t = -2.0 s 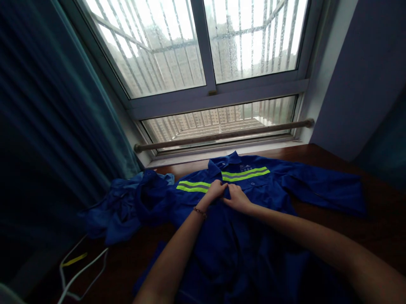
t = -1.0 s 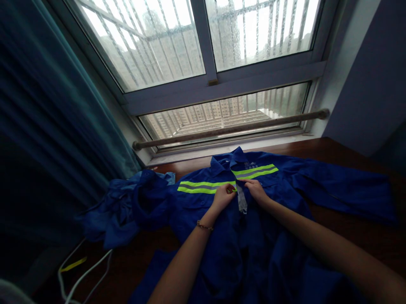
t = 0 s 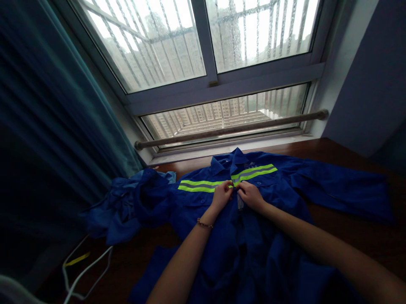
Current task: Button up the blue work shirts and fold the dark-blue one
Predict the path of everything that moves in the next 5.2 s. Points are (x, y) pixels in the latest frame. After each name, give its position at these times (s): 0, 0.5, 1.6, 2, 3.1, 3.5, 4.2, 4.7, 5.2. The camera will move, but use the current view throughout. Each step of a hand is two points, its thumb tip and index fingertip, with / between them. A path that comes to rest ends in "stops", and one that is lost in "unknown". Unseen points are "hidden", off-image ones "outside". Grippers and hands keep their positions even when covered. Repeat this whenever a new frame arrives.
dark-blue work shirt with reflective stripes: (246, 223) (246, 223) (244, 222) (243, 222) (243, 223) (242, 222) (241, 217) stops
left hand: (233, 189)/(234, 188) (235, 191)/(233, 190) (232, 189)/(230, 188) (236, 187)/(233, 190) (232, 188)/(224, 184) (227, 184)/(223, 179) (229, 204)/(224, 205) (227, 199)/(223, 199) (229, 203)/(226, 205)
right hand: (239, 190)/(236, 190) (238, 190)/(235, 189) (237, 187)/(234, 186) (236, 189)/(238, 191) (233, 193)/(232, 185) (234, 204)/(232, 201) (235, 197)/(231, 197) (231, 198)/(227, 199) (231, 200)/(228, 202)

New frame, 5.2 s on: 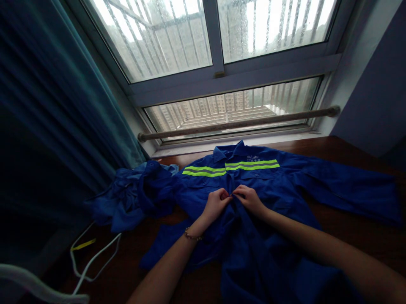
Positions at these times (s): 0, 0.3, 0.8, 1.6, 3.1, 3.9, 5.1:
dark-blue work shirt with reflective stripes: (241, 212) (241, 211) (240, 211) (240, 212) (240, 203) (238, 207) (238, 208)
left hand: (233, 197)/(229, 200) (233, 199)/(229, 198) (233, 194)/(232, 196) (229, 195)/(225, 192) (227, 185)/(225, 180) unknown
right hand: (234, 195)/(231, 197) (234, 196)/(230, 197) (234, 196)/(236, 196) (233, 198)/(234, 196) (233, 221)/(235, 213) (238, 218)/(234, 218) (239, 213)/(235, 212)

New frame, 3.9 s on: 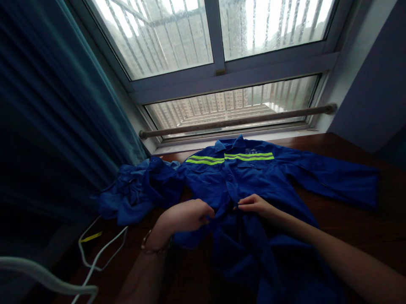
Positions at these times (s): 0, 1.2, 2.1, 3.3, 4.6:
right hand: (240, 208)/(236, 208) (241, 204)/(237, 203) (238, 209)/(240, 207) (237, 210)/(237, 197) (241, 199)/(237, 189)

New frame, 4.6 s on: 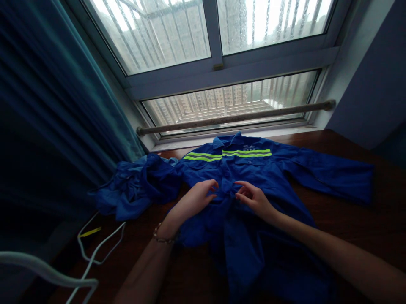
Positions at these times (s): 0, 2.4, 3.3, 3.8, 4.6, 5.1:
dark-blue work shirt with reflective stripes: (237, 196) (239, 213) (239, 182) (238, 182) (239, 183) (240, 185)
right hand: (237, 194)/(234, 185) (312, 251)/(294, 222) (258, 184)/(255, 180) (247, 208)/(251, 204) (252, 198)/(247, 194) (247, 202)/(242, 200)

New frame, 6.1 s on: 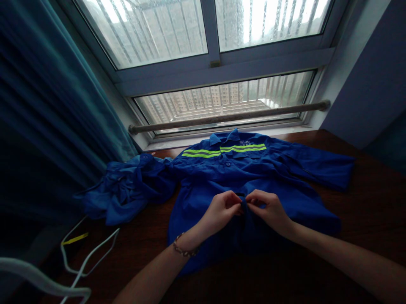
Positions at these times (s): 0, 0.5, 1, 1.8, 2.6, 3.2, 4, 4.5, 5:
left hand: (244, 205)/(242, 204) (241, 206)/(239, 202) (240, 206)/(236, 196) (246, 210)/(237, 199) (237, 193)/(233, 188) (231, 216)/(229, 204) (242, 213)/(235, 207) (247, 209)/(241, 201) (247, 211)/(243, 204)
right hand: (247, 205)/(246, 204) (246, 211)/(247, 211) (246, 209)/(249, 208) (246, 202)/(252, 210) (244, 208)/(253, 216) (248, 204)/(248, 207) (257, 191)/(254, 193) (254, 200)/(254, 199) (249, 203)/(246, 208)

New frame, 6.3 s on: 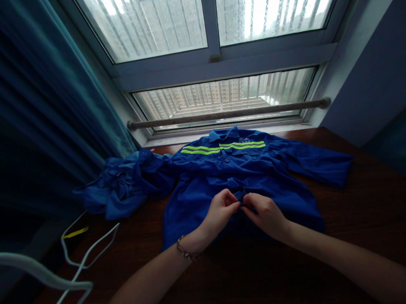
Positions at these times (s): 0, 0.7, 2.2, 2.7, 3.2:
dark-blue work shirt with reflective stripes: (238, 181) (239, 182) hidden hidden (239, 211)

